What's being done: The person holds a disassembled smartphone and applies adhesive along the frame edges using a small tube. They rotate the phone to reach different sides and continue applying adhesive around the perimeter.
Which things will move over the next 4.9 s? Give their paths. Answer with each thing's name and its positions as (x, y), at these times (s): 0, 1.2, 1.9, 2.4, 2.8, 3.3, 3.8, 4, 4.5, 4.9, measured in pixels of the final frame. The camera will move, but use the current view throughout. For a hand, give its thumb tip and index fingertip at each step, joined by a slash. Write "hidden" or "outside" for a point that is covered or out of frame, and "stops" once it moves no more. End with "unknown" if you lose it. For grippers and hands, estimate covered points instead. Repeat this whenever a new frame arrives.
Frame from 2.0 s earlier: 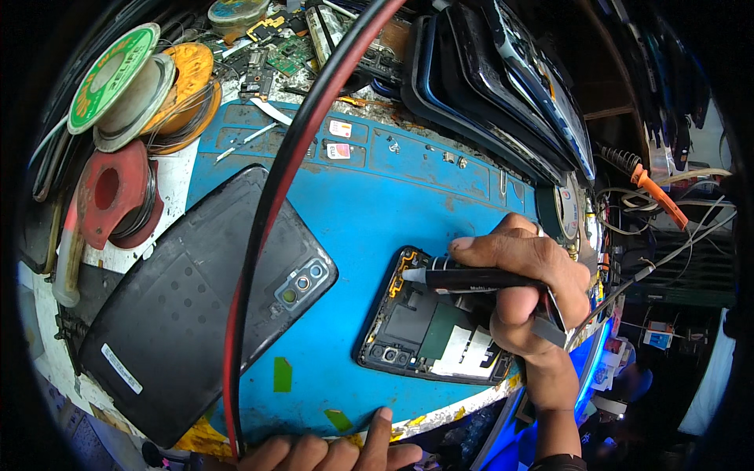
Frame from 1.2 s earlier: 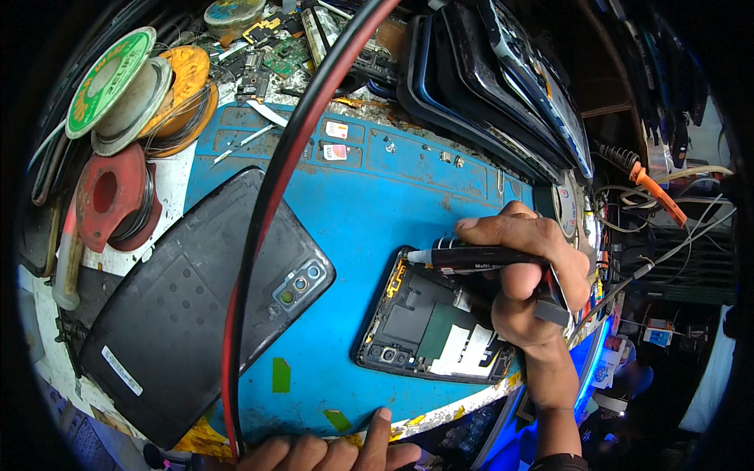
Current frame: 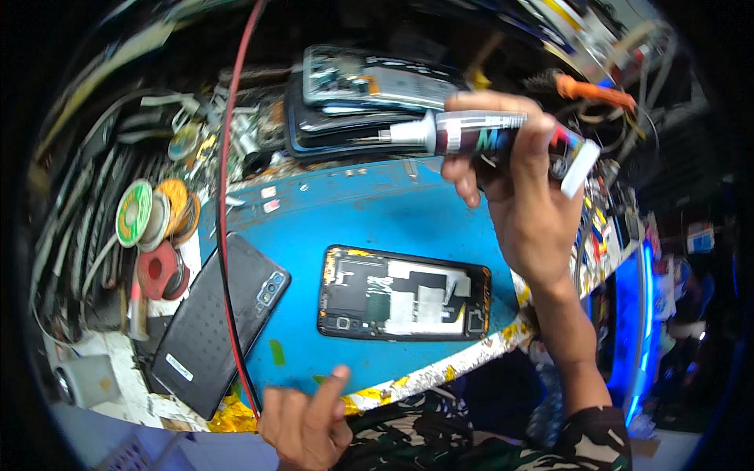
black adhesive tube with white nozzle: (489, 134) (556, 277) (432, 413) (428, 412) (430, 407) (432, 402) (431, 401) (435, 399) (439, 395) (440, 395)
left hand: (344, 398)/(322, 365) (284, 435)/(241, 366) (431, 460)/(402, 410) (430, 459)/(406, 407) (419, 463)/(394, 418) (398, 467)/(362, 425) (390, 452)/(347, 417) (388, 447)/(343, 417) (377, 442)/(343, 417) (368, 442)/(345, 420)
right hand: (548, 114)/(446, 105) (599, 281)/(548, 226) (413, 422)/(412, 388) (413, 415)/(410, 388) (411, 422)/(414, 384) (414, 415)/(415, 378) (414, 410)/(415, 377) (417, 405)/(417, 375) (422, 406)/(424, 373) (423, 403)/(426, 370)

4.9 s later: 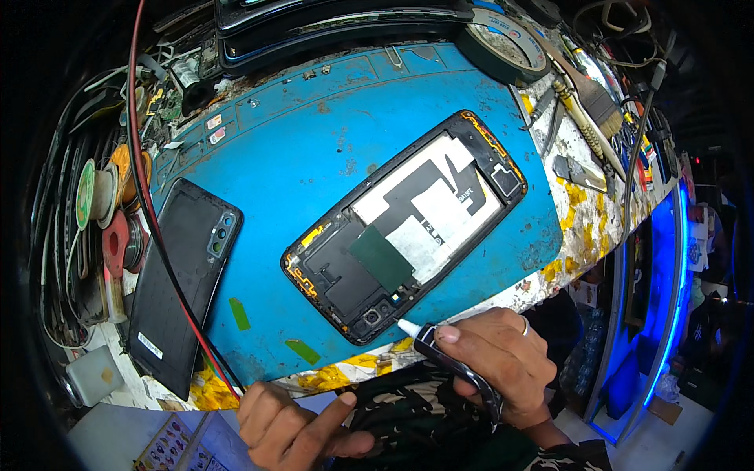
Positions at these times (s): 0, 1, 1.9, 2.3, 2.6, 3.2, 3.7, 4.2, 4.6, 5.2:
black adhesive tube with white nozzle: (457, 365) (466, 356) (476, 348) (482, 342) (487, 337) (490, 331) (496, 325) (504, 315) (568, 265) (510, 309)
left hand: (364, 424)/(339, 394) (372, 429)/(336, 394) (346, 425)/(333, 393) (350, 425)/(333, 394) (350, 428)/(331, 395) (350, 431)/(330, 394) (349, 429)/(326, 396) (340, 431)/(322, 395) (335, 428)/(316, 394) (490, 411)/(458, 305)
right hand: (434, 375)/(437, 330) (442, 366)/(447, 321) (455, 365)/(461, 312) (456, 361)/(461, 309) (456, 342)/(468, 299) (457, 330)/(476, 290) (467, 322)/(489, 279) (473, 315)/(498, 272) (561, 263)/(556, 231) (491, 302)/(502, 270)

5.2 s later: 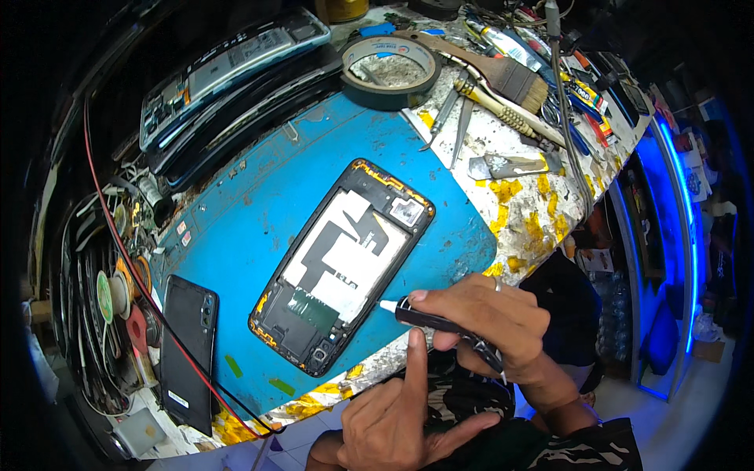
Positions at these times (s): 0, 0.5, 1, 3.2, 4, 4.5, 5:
black adhesive tube with white nozzle: (445, 325) (434, 328) (436, 324) (448, 298) (451, 291) (454, 284) (461, 272)
left hand: (476, 416)/(399, 329) (461, 406)/(392, 329) (460, 399)/(395, 326) (462, 377)/(395, 299) stops
right hand: (433, 320)/(419, 295) (422, 323)/(415, 294) (429, 323)/(421, 284) (443, 301)/(428, 268) (437, 293)/(433, 259) (434, 293)/(438, 253) (432, 290)/(447, 240)

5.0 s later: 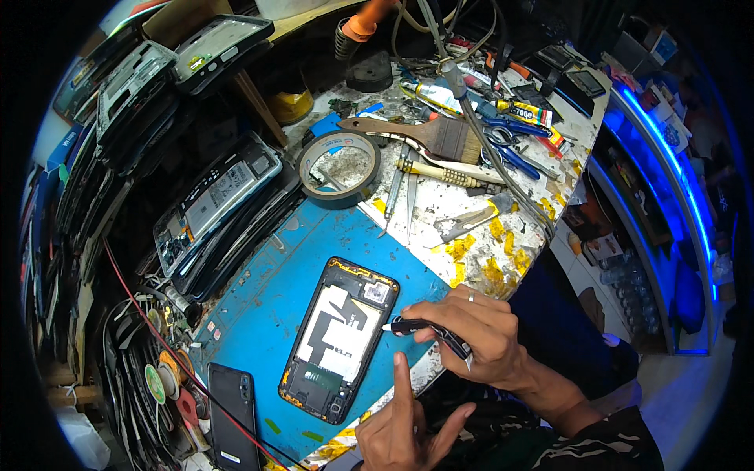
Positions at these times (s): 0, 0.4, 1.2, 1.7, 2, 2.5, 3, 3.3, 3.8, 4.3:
black adhesive tube with white nozzle: (431, 326) (434, 318) (439, 305) (441, 303) (443, 297) (445, 300) (446, 291) (449, 288) (452, 280) (451, 276)
left hand: (462, 405)/(388, 354) (457, 413)/(388, 366) (455, 425)/(396, 381) (460, 426)/(401, 381) (456, 427)/(399, 383) (458, 428)/(402, 385) (462, 429)/(418, 392) stops
right hand: (413, 344)/(412, 306) (415, 341)/(415, 301) (449, 314)/(421, 291) (450, 315)/(424, 289) (458, 309)/(426, 281) (459, 306)/(426, 283) (461, 300)/(432, 275) (463, 298)/(432, 275) (453, 297)/(434, 268) (451, 274)/(437, 265)

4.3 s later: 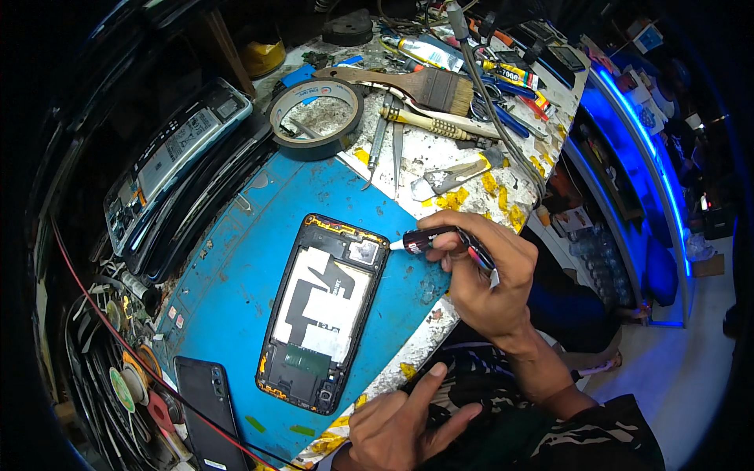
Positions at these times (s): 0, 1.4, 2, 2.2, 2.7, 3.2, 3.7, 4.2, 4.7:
black adhesive tube with white nozzle: (448, 232) (456, 222) (417, 191) (431, 232) (421, 217) (365, 185) (364, 196) stops
disassembled smartphone with exposed battery: (322, 314) (322, 314) (314, 328) (301, 341) (299, 350) stops
small white tube cap: hidden hidden hidden hidden hidden (377, 427) (364, 452) (367, 451) (371, 447)
left hand: (469, 406)/(419, 368) (438, 412)/(396, 394) (286, 465)/(242, 427) (244, 464)/(207, 427) (335, 407)/(273, 389) (427, 382)/(391, 363) (401, 403)/(377, 391) (401, 403)/(379, 391) (403, 400)/(383, 388)
right hand: (447, 230)/(431, 220) (446, 223)/(429, 205) (406, 196)/(380, 179) (421, 246)/(391, 224) (400, 241)/(378, 227) (351, 203)/(342, 215) (349, 210)/(338, 222) stops

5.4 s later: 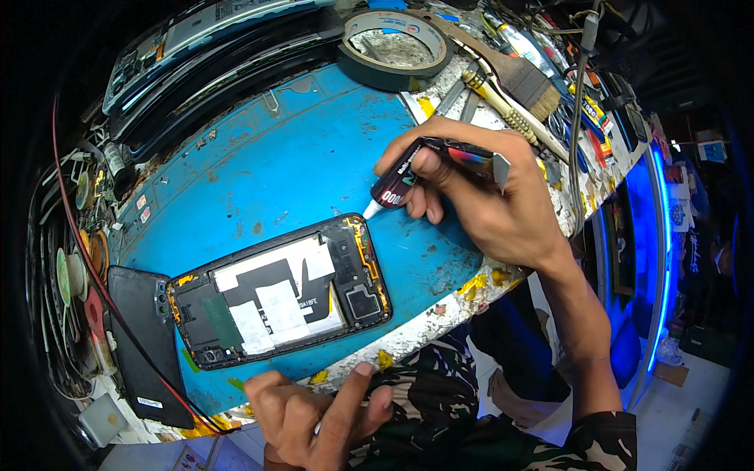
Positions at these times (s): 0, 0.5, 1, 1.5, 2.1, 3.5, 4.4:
black adhesive tube with white nozzle: (426, 150) (428, 155) (427, 159) (429, 170) (433, 189) (446, 250) (449, 265)
left hand: (368, 385)/(351, 365) (364, 383)/(348, 365) (365, 384)/(350, 365) (366, 383)/(349, 365) (364, 377)/(345, 360) (373, 361)/(352, 350) (359, 368)/(347, 352)
right hand: (408, 157)/(385, 169) (408, 162)/(385, 173) (409, 164)/(386, 176) (416, 174)/(391, 189) (420, 193)/(393, 206) (426, 255)/(402, 248) (439, 316)/(393, 254)

